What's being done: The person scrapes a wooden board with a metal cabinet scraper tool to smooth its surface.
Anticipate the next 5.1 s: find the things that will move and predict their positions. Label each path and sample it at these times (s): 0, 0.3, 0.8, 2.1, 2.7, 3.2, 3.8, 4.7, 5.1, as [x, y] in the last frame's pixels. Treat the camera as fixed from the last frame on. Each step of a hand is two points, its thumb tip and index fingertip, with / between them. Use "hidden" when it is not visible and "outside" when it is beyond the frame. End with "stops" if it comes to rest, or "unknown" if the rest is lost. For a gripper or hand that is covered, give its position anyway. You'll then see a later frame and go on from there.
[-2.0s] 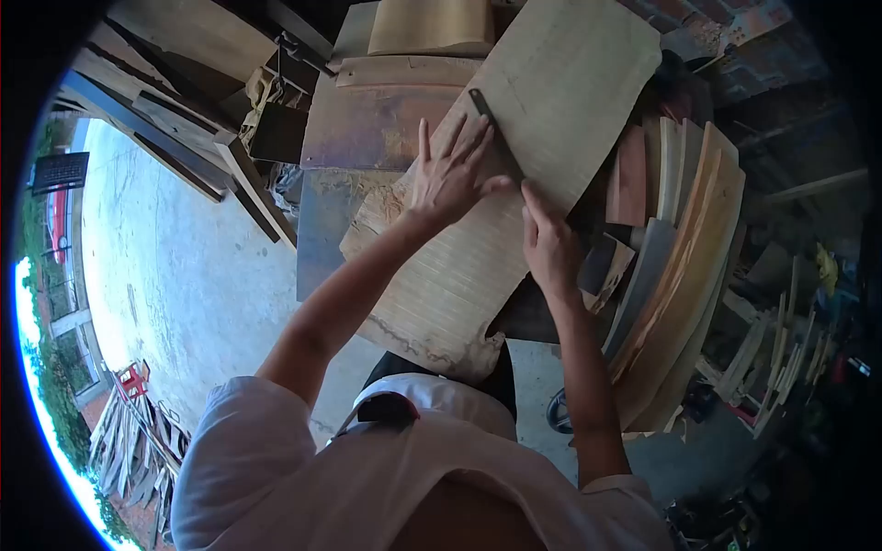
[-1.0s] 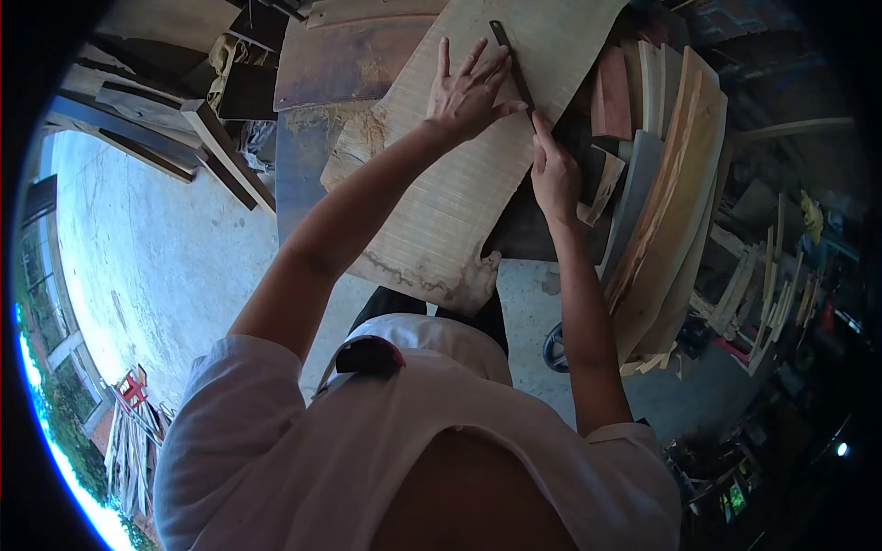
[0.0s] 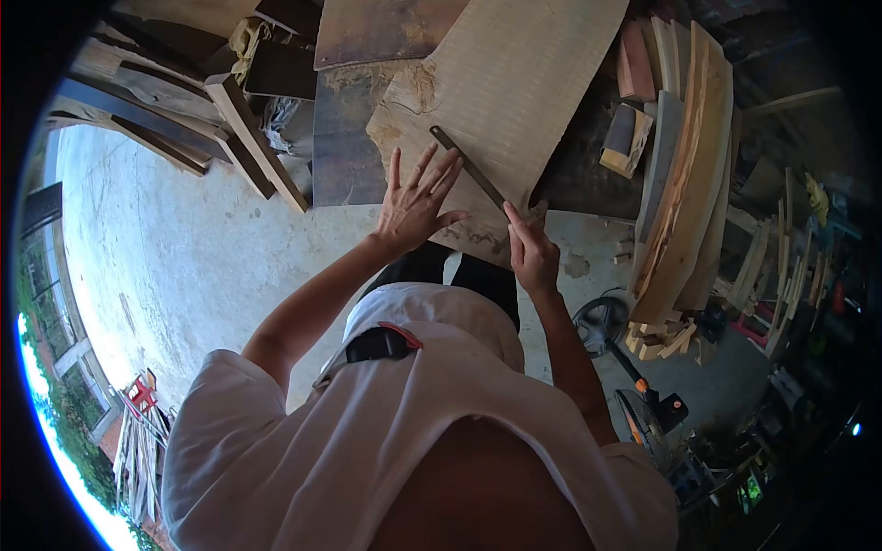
dark metal scraper blade: [470, 168] [434, 189] [453, 210] [497, 212] [515, 180] [514, 192] [519, 147] [539, 60] [553, 32]
left hand: [465, 217]/[461, 159] [431, 236]/[420, 182] [447, 254]/[442, 205] [510, 251]/[491, 210] [522, 220]/[507, 175] unknown
right hand: [511, 229]/[508, 203] [482, 236]/[471, 213] [502, 260]/[488, 237] [540, 263]/[533, 240] [553, 237]/[545, 211] [548, 248]/[543, 222] [550, 209]/[548, 183] [562, 130]/[564, 100] [566, 101]/[570, 73]

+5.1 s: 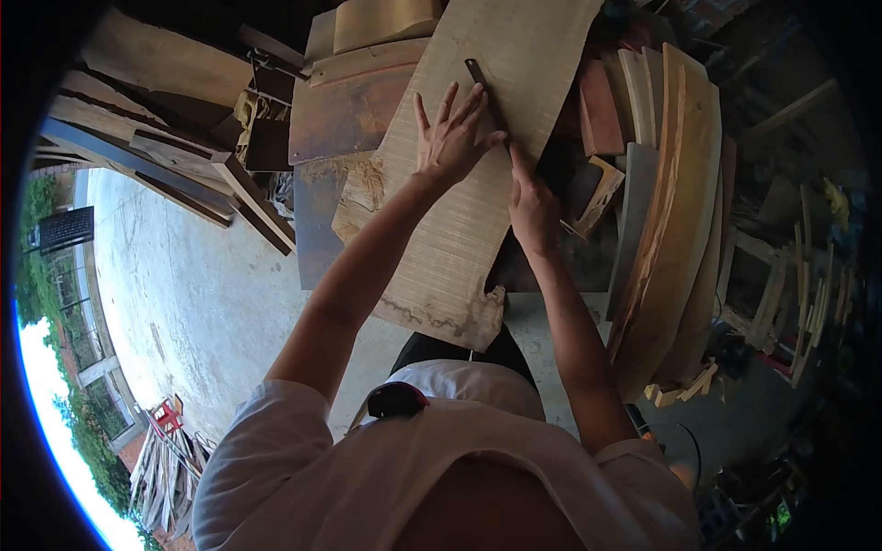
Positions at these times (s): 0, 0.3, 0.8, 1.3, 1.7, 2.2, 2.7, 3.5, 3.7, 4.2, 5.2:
dark metal scraper blade: [492, 103] [477, 162] [514, 154] [377, 269] [392, 262] [397, 247] [413, 205] [432, 163] [425, 202] [435, 179] [425, 137]
long pale wooden board: [466, 154] [466, 154] [451, 152] [412, 178] [423, 189] stops
left hand: [502, 142]/[483, 94] [434, 208]/[400, 168] [349, 239]/[347, 238] [278, 267]/[288, 271] [374, 265]/[350, 236] [407, 256]/[373, 228] [414, 235]/[376, 197] [432, 175]/[398, 138] [424, 219]/[394, 177] [433, 195]/[403, 153] [421, 149]/[392, 112]
right hand: [515, 179]/[515, 147] [507, 229]/[520, 203] [493, 217]/[505, 220] [403, 307]/[428, 308] [447, 309]/[430, 286] [454, 297]/[434, 273] [469, 264]/[454, 236] [483, 228]/[467, 199] [479, 258]/[461, 232] [488, 240]/[471, 211] [477, 197]/[462, 163]

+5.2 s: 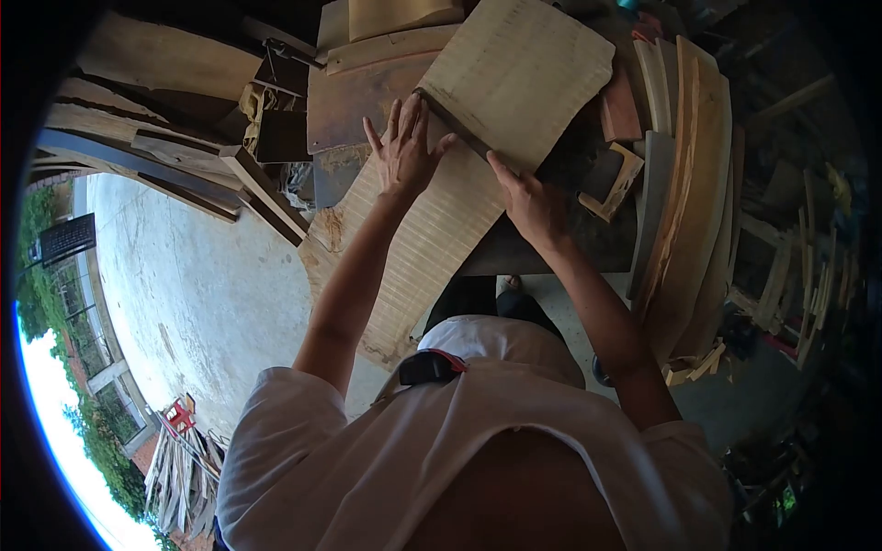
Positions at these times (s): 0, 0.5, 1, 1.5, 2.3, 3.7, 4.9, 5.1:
dark metal scraper blade: [455, 124] [457, 105] [479, 107] [505, 98] [517, 136] [461, 82] [491, 72] [492, 74]
left hand: [451, 135]/[420, 99] [454, 116]/[424, 79] [476, 127]/[447, 88] [504, 113]/[474, 72] [511, 154]/[497, 102] [457, 105]/[428, 70] [489, 94]/[461, 55] [490, 101]/[464, 60]
right hand: [507, 182]/[493, 150] [498, 164]/[491, 139] [522, 167]/[517, 137] [549, 160]/[541, 129] [543, 206]/[543, 176] [529, 129]/[506, 99] [543, 123]/[533, 94] [546, 131]/[535, 99]

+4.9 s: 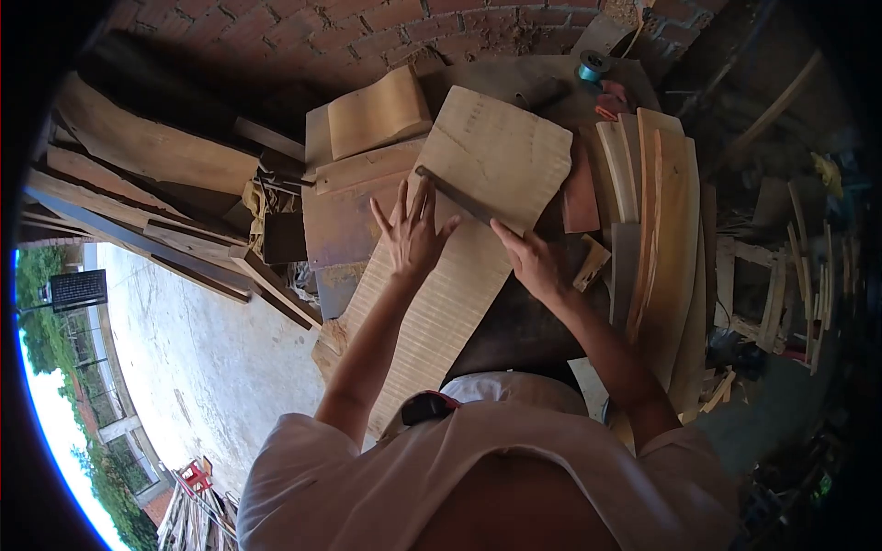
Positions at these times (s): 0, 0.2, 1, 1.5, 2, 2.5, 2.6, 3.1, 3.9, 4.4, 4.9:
dark metal scraper blade: [458, 197] [460, 196] [473, 120] [484, 116] [489, 116] [497, 123] [496, 124] [502, 131] [519, 124] [526, 118] [546, 126]
left hand: [459, 217]/[430, 181] [462, 222]/[434, 184] [473, 130]/[444, 103] [482, 124]/[457, 100] [487, 126]/[461, 100] [502, 136]/[473, 106] [504, 134]/[472, 107] [506, 137]/[477, 109] [523, 130]/[491, 98] [539, 128]/[506, 93] [556, 140]/[528, 96]
right hand: [509, 241]/[497, 216] [514, 245]/[500, 218] [514, 167]/[505, 144] [524, 165]/[514, 142] [526, 164]/[521, 144] [533, 173]/[527, 152] [534, 181]/[528, 160] [536, 187]/[531, 167] [555, 165]/[548, 141] [560, 167]/[553, 145] [572, 184]/[568, 157]

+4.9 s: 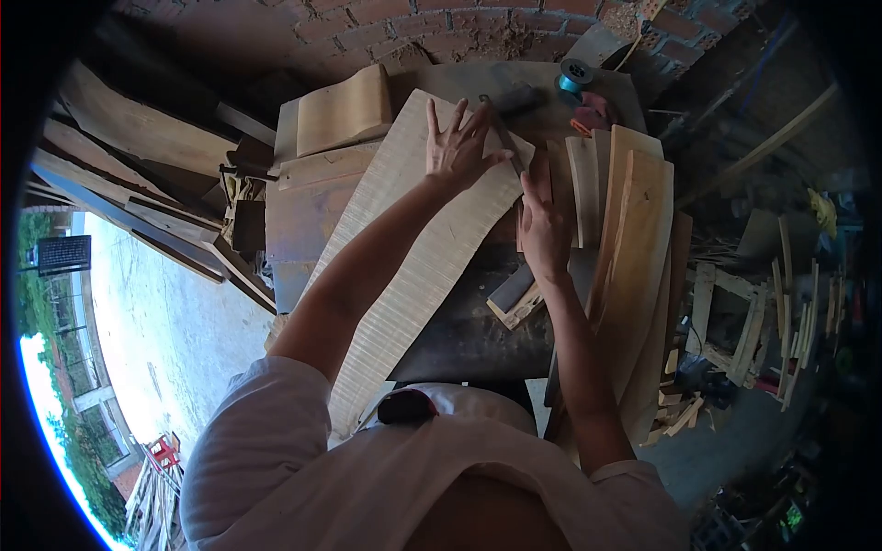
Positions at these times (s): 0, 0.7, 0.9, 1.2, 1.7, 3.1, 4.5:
dark metal scraper blade: [504, 138] [428, 228] [459, 174] [426, 188] [412, 241] [466, 177] [503, 179]
left hand: [514, 154]/[489, 105] [425, 264]/[404, 215] [437, 229]/[418, 184] [423, 220]/[394, 173] [411, 274]/[390, 226] [467, 202]/[450, 153] [509, 212]/[497, 154]
right hand: [527, 202]/[525, 173] [487, 288]/[465, 259] [513, 238]/[493, 209] [485, 247]/[470, 218] [476, 296]/[450, 270] [489, 250]/[488, 219] [505, 250]/[515, 224]

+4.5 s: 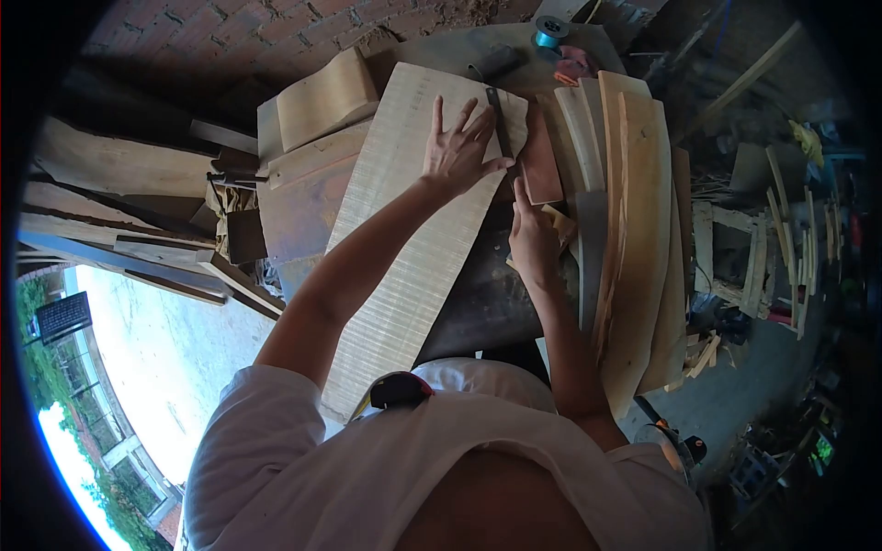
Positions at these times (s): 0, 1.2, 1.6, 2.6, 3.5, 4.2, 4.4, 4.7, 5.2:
dark metal scraper blade: [503, 135] [510, 111] [515, 132] [473, 147] [462, 130] [480, 100] [480, 108] [496, 93] [481, 131]
left hand: [514, 166]/[492, 112] [520, 139]/[497, 90] [526, 163]/[503, 114] [479, 184]/[455, 133] [468, 160]/[440, 115] [494, 122]/[461, 81] [491, 132]/[462, 87] [510, 118]/[479, 77] [496, 173]/[470, 118]
right hand: [516, 204]/[522, 178] [526, 185]/[528, 157] [533, 205]/[537, 170] [513, 221]/[507, 185] [503, 193]/[495, 163] [514, 159]/[508, 129] [512, 170]/[510, 142] [518, 151]/[519, 127] [508, 199]/[507, 171]

